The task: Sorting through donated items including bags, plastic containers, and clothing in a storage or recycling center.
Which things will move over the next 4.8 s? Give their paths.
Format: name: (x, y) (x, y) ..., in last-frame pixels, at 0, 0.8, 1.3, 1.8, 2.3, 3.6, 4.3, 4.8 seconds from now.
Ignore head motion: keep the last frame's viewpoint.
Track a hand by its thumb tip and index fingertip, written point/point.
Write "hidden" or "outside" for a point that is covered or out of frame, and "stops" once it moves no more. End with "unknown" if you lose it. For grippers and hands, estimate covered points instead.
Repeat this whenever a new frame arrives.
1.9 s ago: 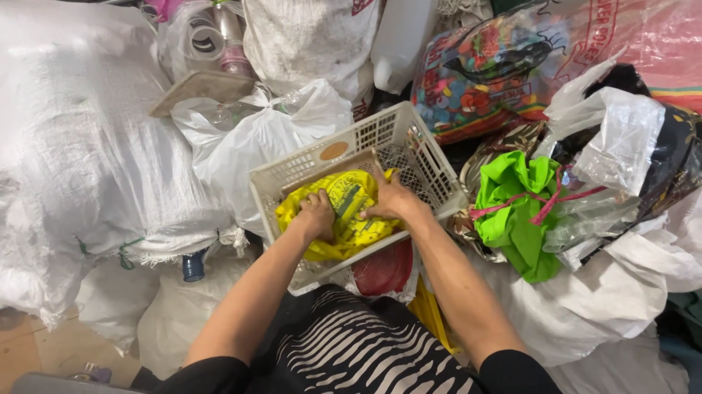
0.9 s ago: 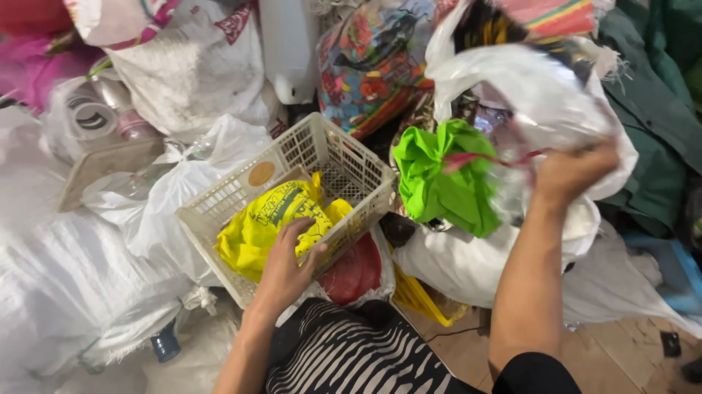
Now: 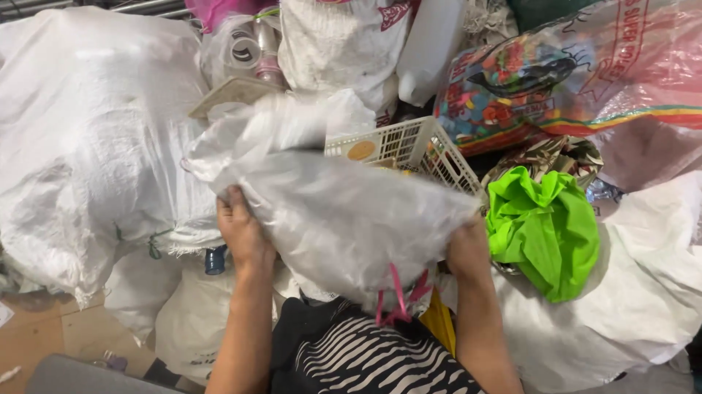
white and black-gold plastic rice sack with pink string: (340, 219) (351, 201) (335, 179) (354, 183) (345, 187) (344, 196) (328, 217) (347, 198)
left hand: (242, 190)/(237, 176) (239, 200)/(245, 204) (247, 215)/(246, 209) (207, 192)/(212, 191) (258, 191)/(246, 189) (227, 189)/(225, 206) (204, 223)/(204, 196) (220, 130)/(228, 128)
right hand: (444, 220)/(433, 207) (491, 219)/(493, 199) (434, 241)/(440, 221) (454, 240)/(456, 230) (478, 245)/(482, 226) (481, 273)/(481, 260) (457, 207)/(454, 210) (484, 211)/(480, 214)

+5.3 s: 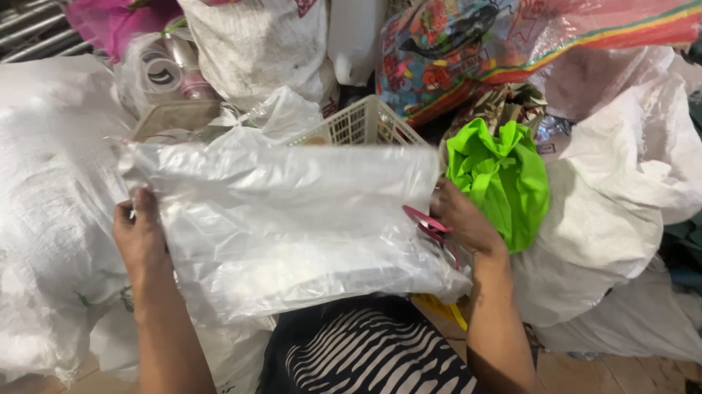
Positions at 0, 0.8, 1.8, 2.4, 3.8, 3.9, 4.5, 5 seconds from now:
white and black-gold plastic rice sack with pink string: (298, 228) (306, 243) (326, 228) (296, 215) (313, 248) (311, 253) (331, 256) (360, 224)
left hand: (144, 194)/(147, 202) (178, 236)/(179, 251) (205, 249)/(202, 235) (152, 229)/(149, 232) (200, 259)/(192, 243) (196, 266)/(191, 253) (145, 244)/(159, 248) (196, 192)/(181, 155)
right hand: (432, 204)/(430, 191) (438, 233)/(435, 219) (453, 240)/(450, 228) (471, 251)/(463, 220) (401, 214)/(413, 193) (408, 222)/(413, 203) (472, 222)/(467, 212) (516, 231)/(509, 230)

